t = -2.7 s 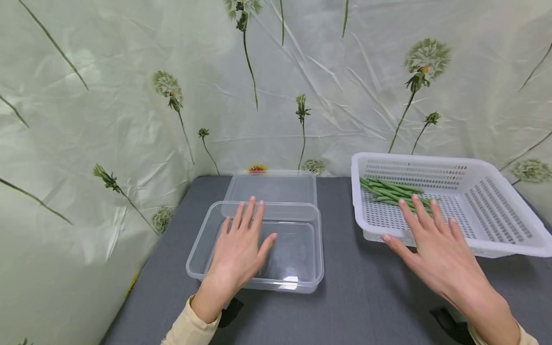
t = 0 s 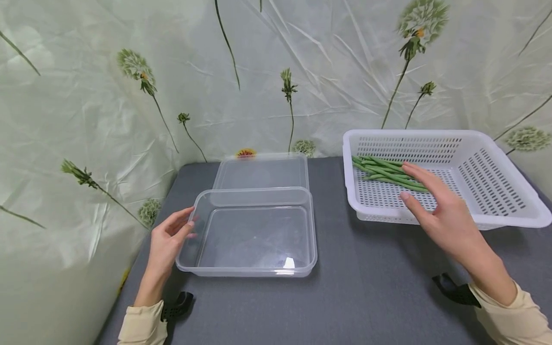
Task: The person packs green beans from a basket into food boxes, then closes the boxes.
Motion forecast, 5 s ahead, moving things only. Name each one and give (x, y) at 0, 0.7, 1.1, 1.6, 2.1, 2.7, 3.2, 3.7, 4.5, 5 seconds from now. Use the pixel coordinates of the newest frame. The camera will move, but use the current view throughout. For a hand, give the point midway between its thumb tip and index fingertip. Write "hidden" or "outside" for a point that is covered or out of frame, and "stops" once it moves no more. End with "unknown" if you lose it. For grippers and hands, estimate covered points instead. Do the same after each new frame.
right hand: (402, 183) (412, 172) (419, 167) (412, 161) (395, 158) (395, 152) (390, 158) (389, 162) (387, 168) (393, 163)

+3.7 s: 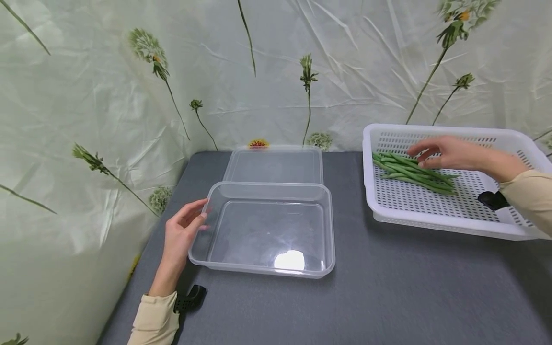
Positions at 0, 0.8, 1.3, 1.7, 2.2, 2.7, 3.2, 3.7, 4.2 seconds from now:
green bean: hidden (428, 174) (436, 171) (437, 163) (438, 164) (442, 161) (437, 163) (424, 170) (399, 177)
right hand: (413, 160) (410, 167) (418, 162) (426, 158) (429, 156) (437, 151) (433, 152) (421, 160) (397, 167)

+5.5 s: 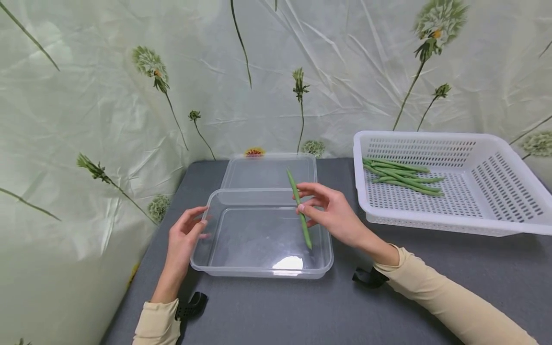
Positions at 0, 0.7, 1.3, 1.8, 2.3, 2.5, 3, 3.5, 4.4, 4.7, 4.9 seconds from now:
green bean: (300, 209) (287, 242) stops
right hand: (294, 200) (278, 221) (284, 213) (299, 209) (330, 197) (343, 191) (373, 172) (387, 163) (373, 161) (370, 166) (370, 169)

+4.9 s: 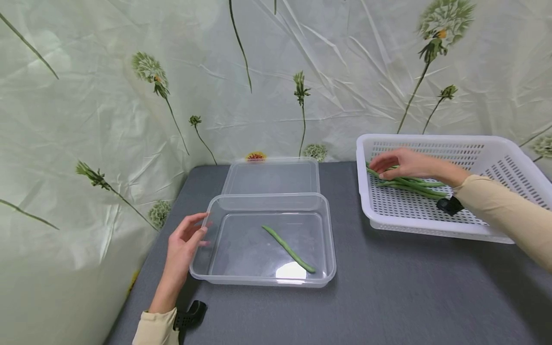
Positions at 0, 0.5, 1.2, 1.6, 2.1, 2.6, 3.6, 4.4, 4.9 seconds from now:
green bean: hidden (392, 180) (395, 170) (397, 165) (401, 163) (406, 161) (403, 161) (357, 180) (321, 201)
right hand: (374, 173) (374, 178) (388, 163) (391, 155) (394, 150) (402, 148) (401, 152) (353, 169) (316, 187)

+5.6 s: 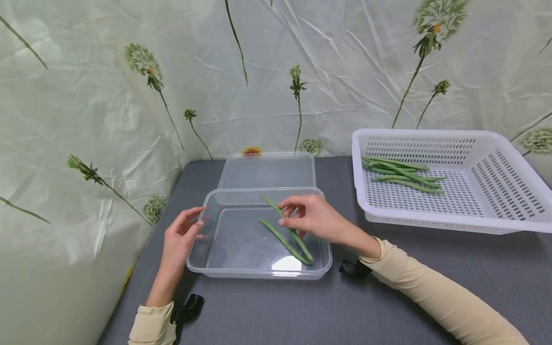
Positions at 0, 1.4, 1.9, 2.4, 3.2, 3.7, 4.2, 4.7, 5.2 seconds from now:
green bean: (289, 227) (276, 252) stops
right hand: (275, 219) (280, 226) (309, 220) (348, 204) (393, 191) (408, 170) (406, 154) (395, 159) (399, 173)

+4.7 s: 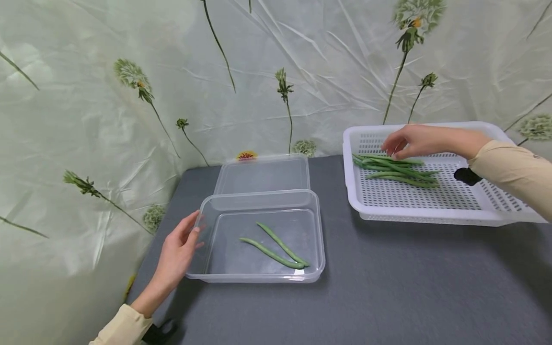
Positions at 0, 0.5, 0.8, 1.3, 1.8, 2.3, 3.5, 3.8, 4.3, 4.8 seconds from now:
green bean: hidden (404, 172) (404, 169) (408, 162) (405, 158) (396, 155) (316, 182) (294, 206) (285, 226) (285, 240)
right hand: (386, 155) (392, 169) (392, 168) (395, 159) (393, 153) (386, 148) (311, 173) (285, 196) (273, 223) (277, 223)

